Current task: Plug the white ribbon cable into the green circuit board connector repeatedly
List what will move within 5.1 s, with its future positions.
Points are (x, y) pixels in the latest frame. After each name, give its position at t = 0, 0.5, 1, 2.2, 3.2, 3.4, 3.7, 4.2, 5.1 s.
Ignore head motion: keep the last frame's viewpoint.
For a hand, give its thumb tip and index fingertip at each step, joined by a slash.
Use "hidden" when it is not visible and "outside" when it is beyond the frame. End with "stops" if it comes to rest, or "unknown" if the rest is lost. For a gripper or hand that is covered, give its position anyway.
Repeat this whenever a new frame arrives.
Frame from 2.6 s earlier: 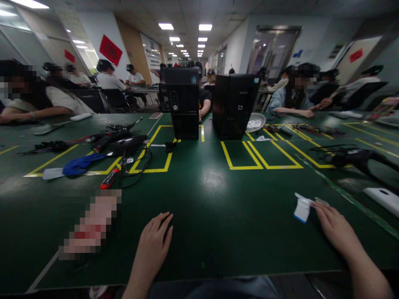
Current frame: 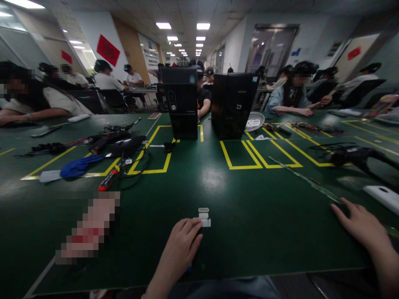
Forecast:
white ribbon cable: (203, 221) (203, 220) (203, 221) (204, 221) (200, 219) (201, 218) (202, 217) (202, 218) (199, 233)
long green circuit board: (318, 188) (313, 198) (296, 192) (192, 194) (190, 198) stops
left hand: (199, 234)/(205, 222) (199, 235)/(204, 223) (199, 236)/(206, 223) (199, 235)/(205, 224) (215, 231)/(215, 214) (217, 230)/(216, 213) (218, 230)/(216, 212) (218, 229)/(217, 212) (208, 223)/(218, 213)
right hand: (333, 204)/(341, 200) (348, 215)/(356, 214) (329, 209)/(336, 204) (230, 203)/(226, 191) (222, 216)/(216, 202) (222, 217)/(215, 203) (222, 218)/(216, 203) stops

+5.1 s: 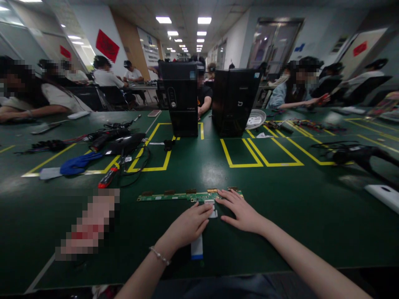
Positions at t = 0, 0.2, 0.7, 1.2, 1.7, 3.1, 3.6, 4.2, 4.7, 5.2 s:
white ribbon cable: (198, 231) (199, 231) (197, 224) (197, 224) (197, 224) (294, 193) (316, 183) (317, 183) (319, 185) (322, 199)
long green circuit board: (190, 197) (190, 197) (189, 197) (189, 197) (190, 197) (312, 188) (338, 184) (341, 185) stops
left hand: (207, 221)/(218, 211) (209, 222)/(218, 211) (186, 222)/(192, 210) (175, 226)/(180, 214) stops
right hand: (222, 218)/(215, 200) (222, 218)/(216, 200) (223, 215)/(216, 199) (218, 223)/(209, 206) (219, 228)/(208, 208) (327, 220)/(312, 210) (333, 196)/(341, 195) (335, 197)/(341, 195) (331, 195)/(340, 191) (326, 198)/(324, 195)

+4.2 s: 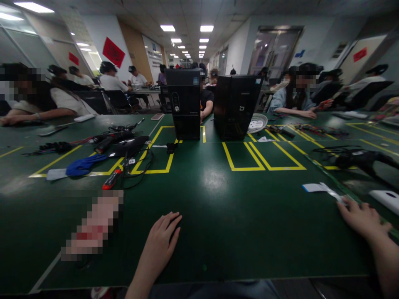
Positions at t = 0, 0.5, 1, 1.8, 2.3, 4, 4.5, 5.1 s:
white ribbon cable: (320, 188) (322, 190) (325, 204) (192, 234) (188, 234) stops
long green circuit board: (343, 189) (343, 189) (343, 189) (343, 189) (343, 189) hidden hidden (266, 188)
right hand: (338, 202)/(345, 200) (335, 200)/(343, 196) (329, 202)/(327, 199) (195, 263)/(192, 232) (200, 257)/(194, 228) unknown

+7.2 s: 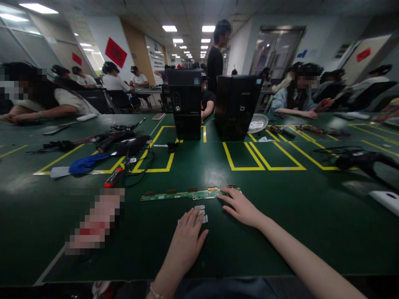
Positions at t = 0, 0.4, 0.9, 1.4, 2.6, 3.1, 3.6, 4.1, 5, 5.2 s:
white ribbon cable: (199, 218) (201, 219) (202, 216) (202, 214) (202, 213) (206, 214) (198, 220) (198, 220) (225, 217) (247, 206)
long green circuit board: (191, 195) (191, 195) (192, 195) (192, 195) (192, 194) (192, 194) (193, 193) (193, 193) (232, 194) (259, 192)
left hand: (204, 229)/(205, 214) (216, 229)/(216, 213) (219, 227)/(216, 210) (217, 225)/(216, 209) (213, 221)/(217, 209) (212, 211)/(216, 201) (174, 217)/(178, 208) stops
right hand: (224, 207)/(218, 197) (223, 211)/(218, 199) (223, 211)/(218, 199) (223, 212)/(217, 198) (223, 213)/(216, 198) (223, 213)/(217, 198) (223, 212)/(215, 198) (217, 219)/(209, 205) (247, 228)/(240, 209) (267, 219)/(263, 205)

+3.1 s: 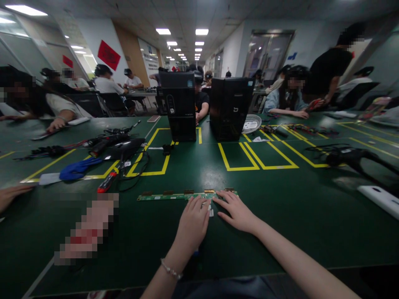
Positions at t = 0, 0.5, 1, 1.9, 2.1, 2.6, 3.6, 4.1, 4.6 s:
white ribbon cable: (203, 215) (195, 222) (194, 222) (222, 217) (243, 205) (294, 188) (306, 188) (303, 193) (246, 210)
long green circuit board: (188, 196) (189, 195) (188, 195) (228, 194) (254, 191) (315, 188) (329, 189) stops
left hand: (208, 212)/(212, 202) (170, 220)/(174, 211) stops
right hand: (219, 213)/(213, 199) (219, 212)/(212, 199) (213, 220)/(205, 206) (243, 228)/(236, 209) (262, 218)/(259, 203) (309, 201)/(317, 199) (321, 195)/(332, 199) (312, 199)/(313, 196) (251, 218)/(247, 206)

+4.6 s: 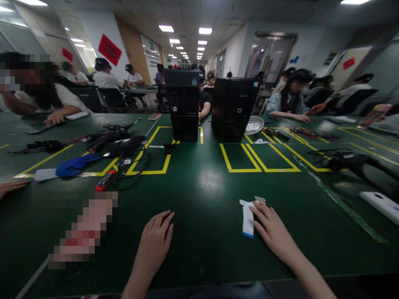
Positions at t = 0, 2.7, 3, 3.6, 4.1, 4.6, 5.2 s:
white ribbon cable: (248, 213) (188, 235) (188, 235) (188, 235) (188, 235) (192, 234) (200, 223)
long green circuit board: (332, 194) (292, 196) (263, 188) (204, 193) (187, 203) stops
left hand: (171, 224)/(174, 213) (170, 224)/(174, 213) (171, 224)/(173, 213) (170, 224)/(174, 213) (170, 224)/(173, 213) (189, 230)/(194, 220) (215, 234)/(216, 218)
right hand: (254, 222)/(249, 208) (320, 217)/(328, 212) (299, 208)/(302, 200) (236, 205)/(237, 192) (219, 218)/(222, 198) (224, 217)/(215, 204) (222, 220)/(215, 205)

